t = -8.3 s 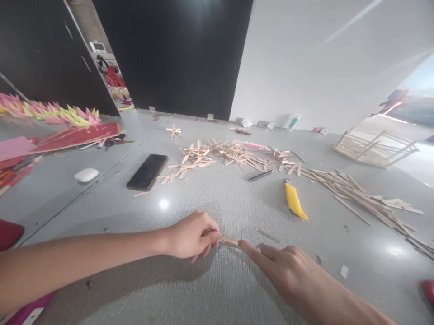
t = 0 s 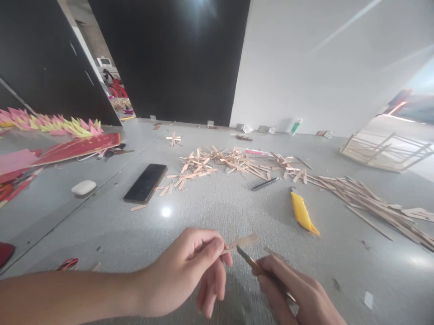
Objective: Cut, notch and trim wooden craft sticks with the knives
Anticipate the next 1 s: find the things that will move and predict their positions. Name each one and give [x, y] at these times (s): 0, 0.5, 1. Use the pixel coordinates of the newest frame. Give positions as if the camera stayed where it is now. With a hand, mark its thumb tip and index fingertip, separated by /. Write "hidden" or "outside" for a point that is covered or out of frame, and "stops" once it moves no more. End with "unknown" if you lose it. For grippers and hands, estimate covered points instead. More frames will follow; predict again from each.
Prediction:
flat wooden craft stick: [241, 243] [236, 228] [226, 229]
left hand: [229, 236]/[228, 270] [226, 235]/[230, 253] [223, 230]/[204, 249]

